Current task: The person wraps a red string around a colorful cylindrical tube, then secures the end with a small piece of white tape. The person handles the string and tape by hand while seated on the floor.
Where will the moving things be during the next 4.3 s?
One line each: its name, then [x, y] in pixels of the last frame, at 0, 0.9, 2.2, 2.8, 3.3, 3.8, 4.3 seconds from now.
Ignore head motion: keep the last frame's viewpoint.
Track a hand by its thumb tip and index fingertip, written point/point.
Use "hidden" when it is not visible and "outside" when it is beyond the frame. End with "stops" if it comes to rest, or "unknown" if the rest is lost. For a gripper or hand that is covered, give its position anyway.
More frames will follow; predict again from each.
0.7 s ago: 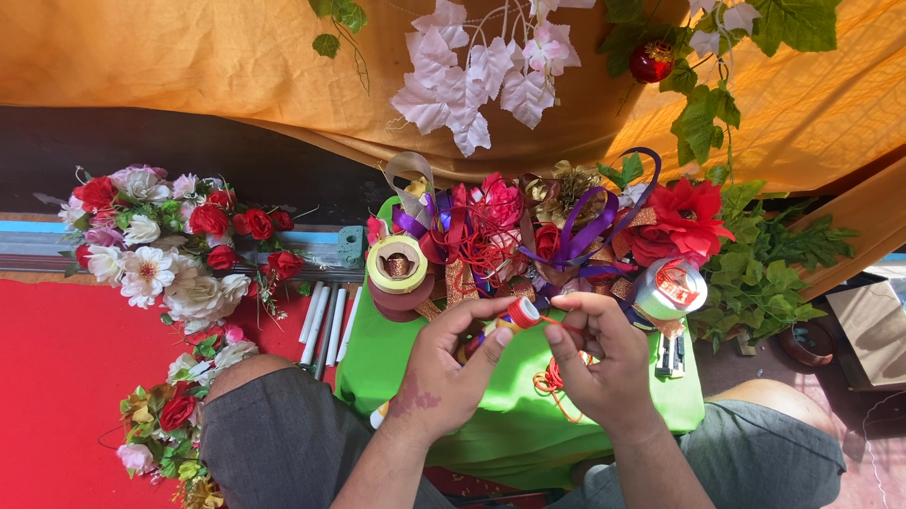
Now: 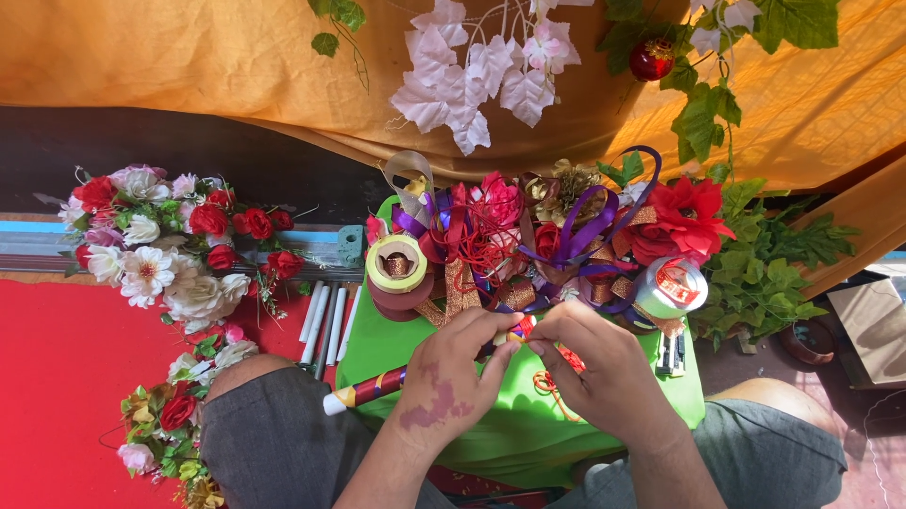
colorful ribbon-wrapped tube: [403, 376] [426, 296] [428, 282] [424, 301] [404, 286] [419, 279] [430, 299]
left hand: [516, 342]/[519, 318] [535, 354]/[518, 319] [466, 318]/[470, 294] [450, 334]/[460, 303] [452, 304]/[448, 281] [467, 311]/[464, 286] [464, 336]/[473, 305]
right hand: [537, 341]/[536, 344] [547, 319]/[551, 320] [535, 351]/[528, 349] [530, 357]/[521, 364] [507, 352]/[500, 367] [536, 338]/[534, 340] [529, 348]/[522, 359]

